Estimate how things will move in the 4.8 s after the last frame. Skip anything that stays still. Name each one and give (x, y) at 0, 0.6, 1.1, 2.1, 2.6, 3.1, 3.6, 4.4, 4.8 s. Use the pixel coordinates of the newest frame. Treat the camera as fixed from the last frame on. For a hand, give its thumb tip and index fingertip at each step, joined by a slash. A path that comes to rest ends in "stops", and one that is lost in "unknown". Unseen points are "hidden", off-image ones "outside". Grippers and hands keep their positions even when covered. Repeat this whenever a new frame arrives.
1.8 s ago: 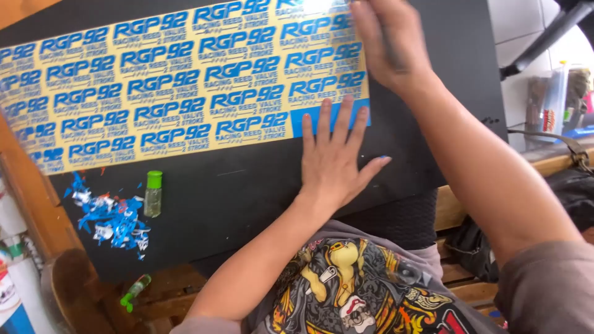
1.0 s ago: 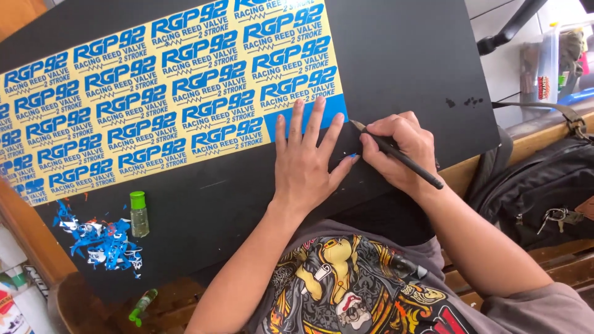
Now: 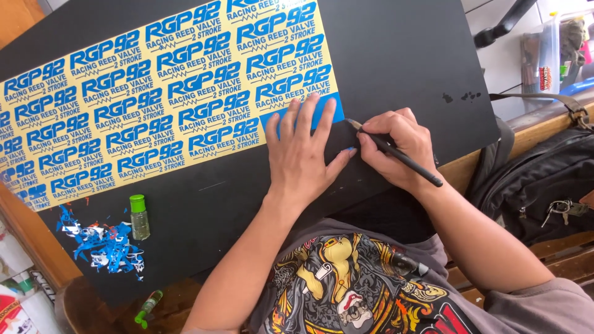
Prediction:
black craft knife: (394, 153) (392, 153) (391, 150) (390, 148) (391, 146) (385, 153) stops
small blue vinyl scrap: (351, 150) (355, 149) (353, 147) (339, 130) hidden hidden hidden hidden hidden
left hand: (348, 152)/(334, 103) (350, 148)/(340, 94) (349, 147)/(340, 96) (338, 130)/(331, 114) (339, 118)/(333, 119) (331, 116)/(327, 121) stops
right hand: (358, 134)/(365, 129) (356, 134)/(363, 132) (357, 134)/(358, 126) (356, 131)/(357, 124) (363, 123)/(366, 112) (350, 131)/(353, 127) (352, 134)/(352, 131) (351, 130)/(350, 127) (350, 130)/(350, 126)

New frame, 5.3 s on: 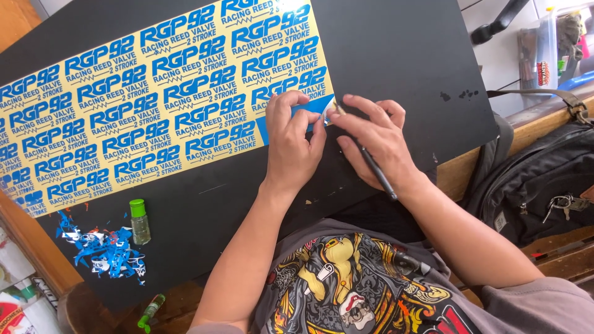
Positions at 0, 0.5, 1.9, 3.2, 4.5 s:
black craft knife: (368, 154) (385, 151) (371, 147) (376, 140) (371, 147)
strip of blue and white waste vinyl: (326, 111) (324, 109) (321, 110) (317, 112) (308, 113)
left hand: (322, 118)/(317, 123) (321, 119)/(315, 125) (316, 116)/(313, 124) (311, 121)/(307, 127) (301, 121)/(297, 126)
right hand: (342, 137)/(333, 116) (364, 127)/(350, 110) (345, 122)/(347, 120) (353, 116)/(357, 107) (342, 125)/(348, 120)

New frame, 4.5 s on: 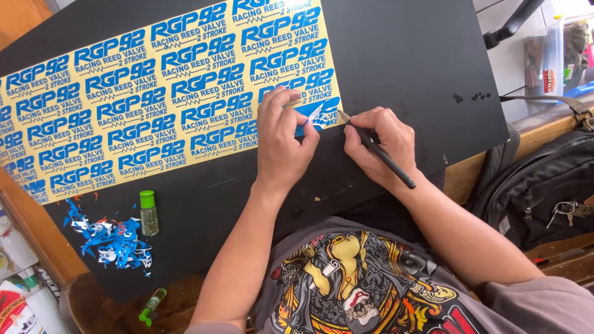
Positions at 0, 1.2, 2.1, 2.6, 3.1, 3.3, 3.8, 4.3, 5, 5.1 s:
right hand: (349, 126)/(355, 121) (335, 133)/(335, 124) (337, 138)/(340, 132) (349, 128)/(346, 111) (345, 134)/(348, 126) (340, 135)/(341, 128) (341, 134)/(342, 127) (341, 133)/(343, 127) (339, 134)/(342, 129) (346, 130)/(345, 125)

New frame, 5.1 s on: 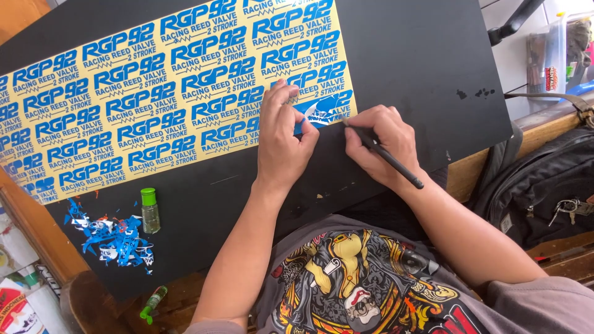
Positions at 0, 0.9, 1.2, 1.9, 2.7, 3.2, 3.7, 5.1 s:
black craft knife: (382, 154) (370, 152) (371, 153) (373, 158) (374, 152) (377, 156) (373, 156) (370, 156)
right hand: (349, 128)/(349, 122) (341, 132)/(340, 126) (342, 132)/(340, 125) (344, 135)/(343, 130) (343, 132)/(342, 126) (343, 136)/(342, 130) (342, 135)/(340, 131) (336, 139)/(335, 132)

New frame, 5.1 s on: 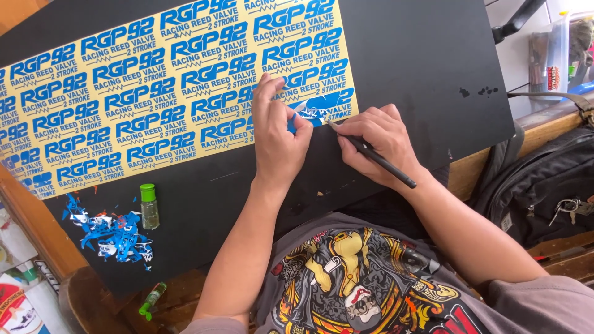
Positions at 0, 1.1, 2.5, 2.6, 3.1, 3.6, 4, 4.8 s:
black craft knife: (371, 155) (371, 150) (373, 147) (374, 147) (383, 143) (388, 140) (388, 141) (288, 232)
strip of blue and white waste vinyl: (301, 109) (300, 113) (245, 116) (237, 117) (117, 234) (114, 233) (116, 241) hidden
left hand: (296, 114)/(293, 119) (293, 118)/(287, 123) (222, 111)/(229, 115) (212, 111)/(218, 113) (80, 247)/(87, 243) (119, 234)/(122, 234) (144, 241)/(105, 244) (260, 214)/(208, 199)
right hand: (337, 137)/(336, 130) (346, 128)/(342, 113) (348, 126)/(342, 112) (347, 125)/(343, 111) (353, 123)/(343, 110) (357, 121)/(356, 103) (357, 122)/(355, 106) (250, 238)/(243, 225)

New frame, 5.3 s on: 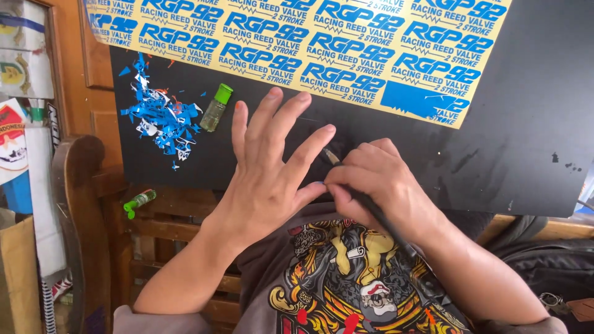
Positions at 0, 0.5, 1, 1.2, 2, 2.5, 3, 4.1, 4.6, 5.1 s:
black craft knife: (371, 206) (388, 181) (384, 180) (406, 177) (479, 186) (465, 168) (471, 169) (443, 170) stops
small blue vinyl scrap: (326, 187) (333, 167) (311, 163) hidden hidden hidden hidden hidden hidden hidden
left hand: (325, 186)/(330, 132) (324, 173)/(326, 165) (300, 163)/(303, 167) (167, 136)/(171, 141) (194, 118)/(200, 128) (431, 121)/(435, 106) (425, 114)/(421, 113) (418, 110)/(408, 114) (408, 112)/(401, 115) (418, 114)/(406, 115)
right hand: (333, 183)/(330, 187) (344, 166)/(338, 167) (342, 165)/(331, 158) (364, 158)/(355, 153) (468, 152)/(467, 132) (444, 137)/(454, 135) (459, 130)/(461, 130) (427, 135)/(431, 134) (432, 138)/(432, 132) (428, 141)/(428, 133)

